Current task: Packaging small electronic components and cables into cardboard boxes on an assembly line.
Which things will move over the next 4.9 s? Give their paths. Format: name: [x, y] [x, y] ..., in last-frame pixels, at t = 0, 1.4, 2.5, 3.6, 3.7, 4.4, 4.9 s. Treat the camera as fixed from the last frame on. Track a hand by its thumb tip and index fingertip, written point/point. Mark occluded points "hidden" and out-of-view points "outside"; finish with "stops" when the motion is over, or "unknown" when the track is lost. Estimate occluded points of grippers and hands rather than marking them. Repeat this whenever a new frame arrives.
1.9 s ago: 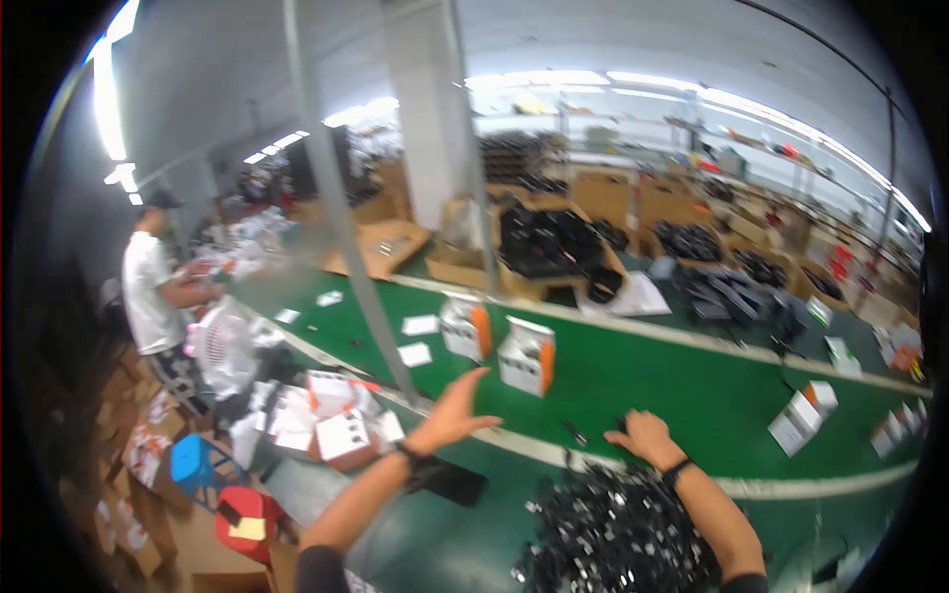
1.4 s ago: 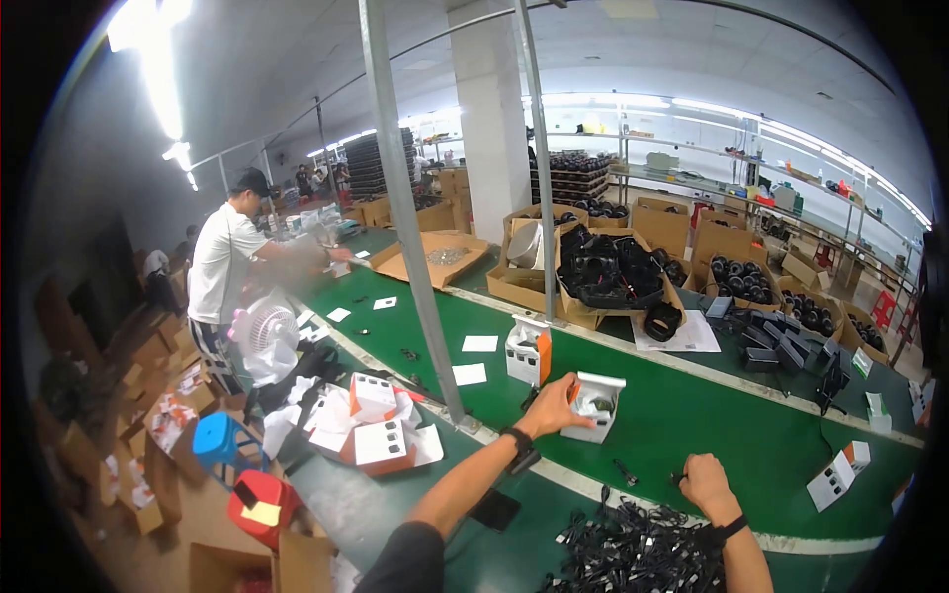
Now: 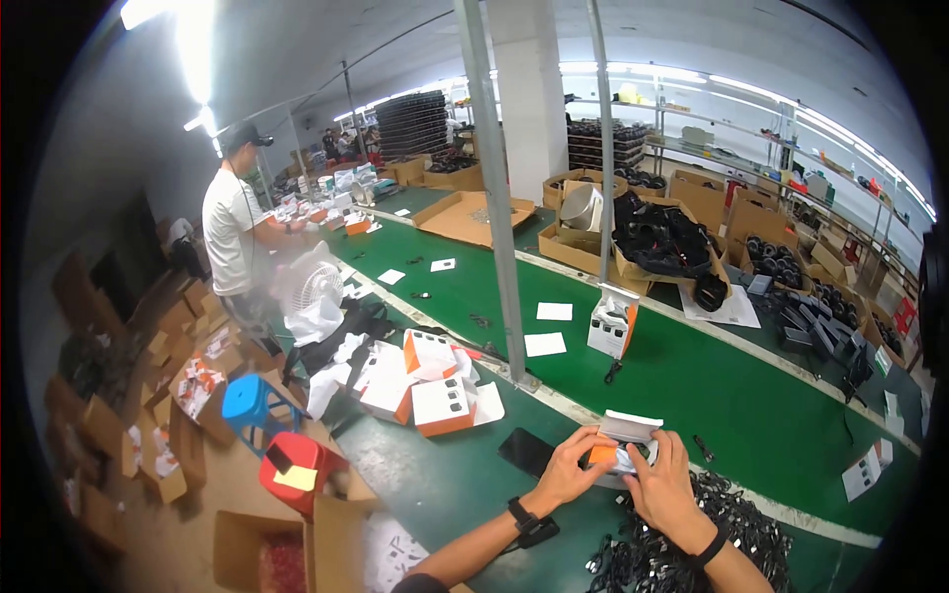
white and orange product box: [623, 451] [660, 446] [844, 434] stops
white and orange product box: [611, 325] [611, 325] [685, 351] [748, 421] [749, 420] [770, 443] [775, 442]
coiled black cable: [703, 446] [703, 446] [747, 463] [749, 423] [752, 421] hidden hidden
left hand: [616, 455]/[614, 436] [604, 466]/[616, 452] [669, 372]/[668, 334] [708, 437]/[715, 407] [709, 438]/[717, 408] [731, 457]/[746, 441] [726, 471]/[751, 448]
right hand: [632, 481]/[640, 447] [636, 487]/[638, 452] [743, 477]/[758, 464] [725, 440]/[726, 429] [725, 439]/[727, 428] [749, 458]/[755, 447] [744, 467]/[756, 442]

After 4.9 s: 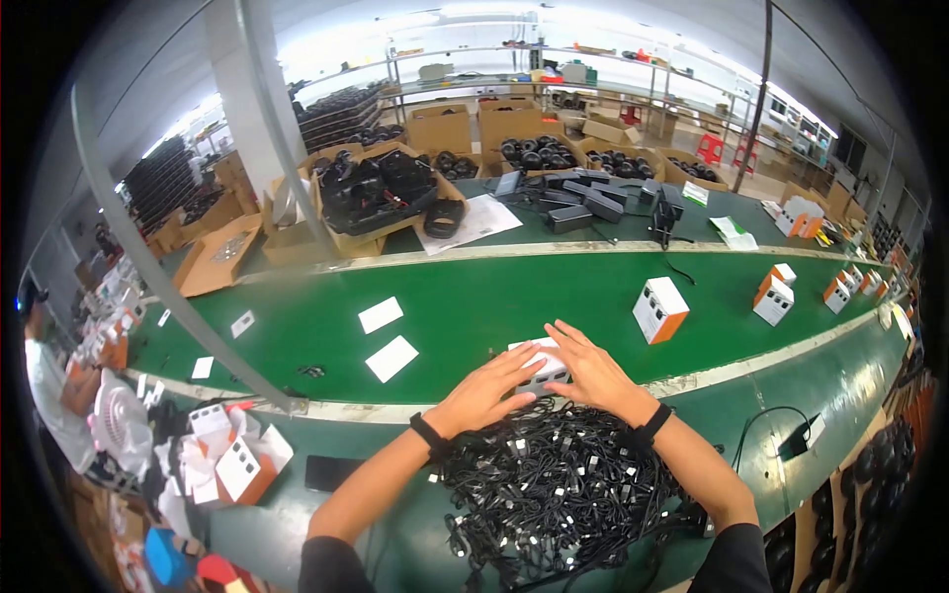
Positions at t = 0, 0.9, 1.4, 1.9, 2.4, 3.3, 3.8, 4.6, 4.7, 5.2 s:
white and orange product box: [540, 366] [566, 320] stops
coiled black cable: hidden [536, 378] [551, 320] [438, 520] hidden hidden hidden hidden hidden hidden
bunch of white paper cards: [391, 359] [409, 364] [395, 320] [408, 320] [299, 317] [319, 329] [271, 340] [315, 342] [313, 346] [325, 344]
left hand: [533, 396]/[547, 361] [434, 383]/[412, 354] [422, 337]/[406, 306] [431, 332]/[422, 302] [314, 319]/[291, 316] [331, 336]/[314, 318] [264, 347]/[261, 353] [329, 357]/[299, 342] [326, 360]/[297, 342] [341, 353]/[308, 340]
right hand: [553, 381]/[550, 351] [557, 384]/[557, 376] [607, 341]/[608, 316] [653, 433]/[654, 398] unknown

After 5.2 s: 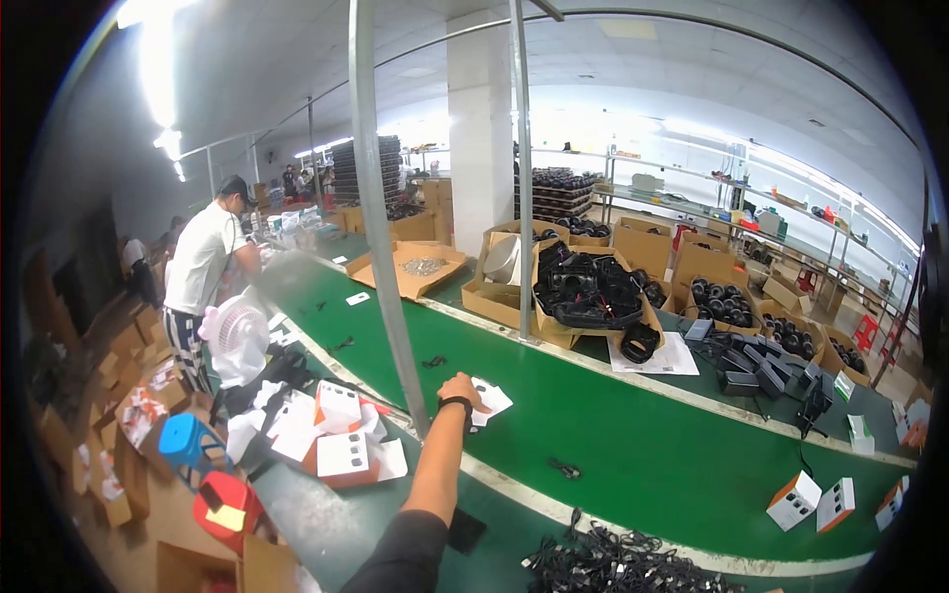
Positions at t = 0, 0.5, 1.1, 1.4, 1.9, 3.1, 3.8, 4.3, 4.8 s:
coiled black cable: hidden hidden outside outside [744, 569] outside hidden outside outside
bunch of white paper cards: [489, 400] [498, 407] [499, 406] [504, 423] outside hidden hidden hidden hidden
coiled black cable: [565, 468] [565, 468] [565, 468] [565, 468] [565, 468] [565, 468] [565, 468] [565, 468] [713, 507]
coiled black cable: hidden hidden hidden hidden [523, 448] [523, 448] [597, 468] [606, 498] [667, 527]
left hand: [492, 413]/[465, 384] [497, 419]/[471, 380] [502, 421]/[487, 389] [506, 438]/[504, 406] outside [519, 505]/[527, 470] [591, 480]/[593, 466] [606, 505]/[607, 494] [658, 532]/[663, 521]
right hand: outside outside outside outside [754, 567]/[760, 552] outside/[811, 591] unknown

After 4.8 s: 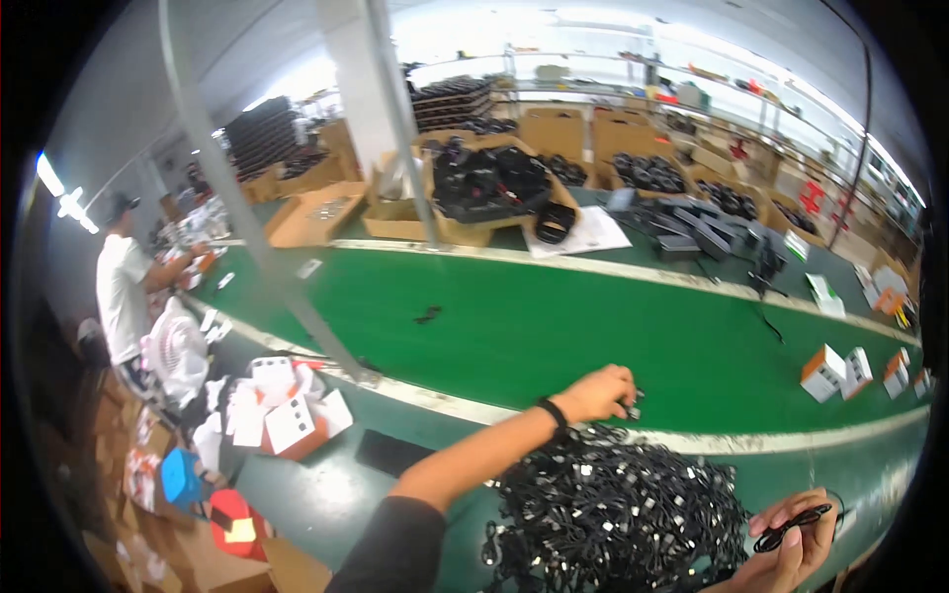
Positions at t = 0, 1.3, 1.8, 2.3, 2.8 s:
coiled black cable: [790, 526] [755, 502] [735, 513] [713, 530] [725, 521]
coiled black cable: [429, 314] [460, 366] hidden hidden hidden
left hand: [622, 418]/[624, 405] [488, 357]/[486, 349] [474, 502]/[483, 458] [411, 480]/[423, 434] [421, 477]/[408, 441]
right hand: [801, 526]/[800, 508] [763, 501]/[765, 483] [742, 514]/[744, 493] [721, 535]/[726, 511] [734, 523]/[735, 505]

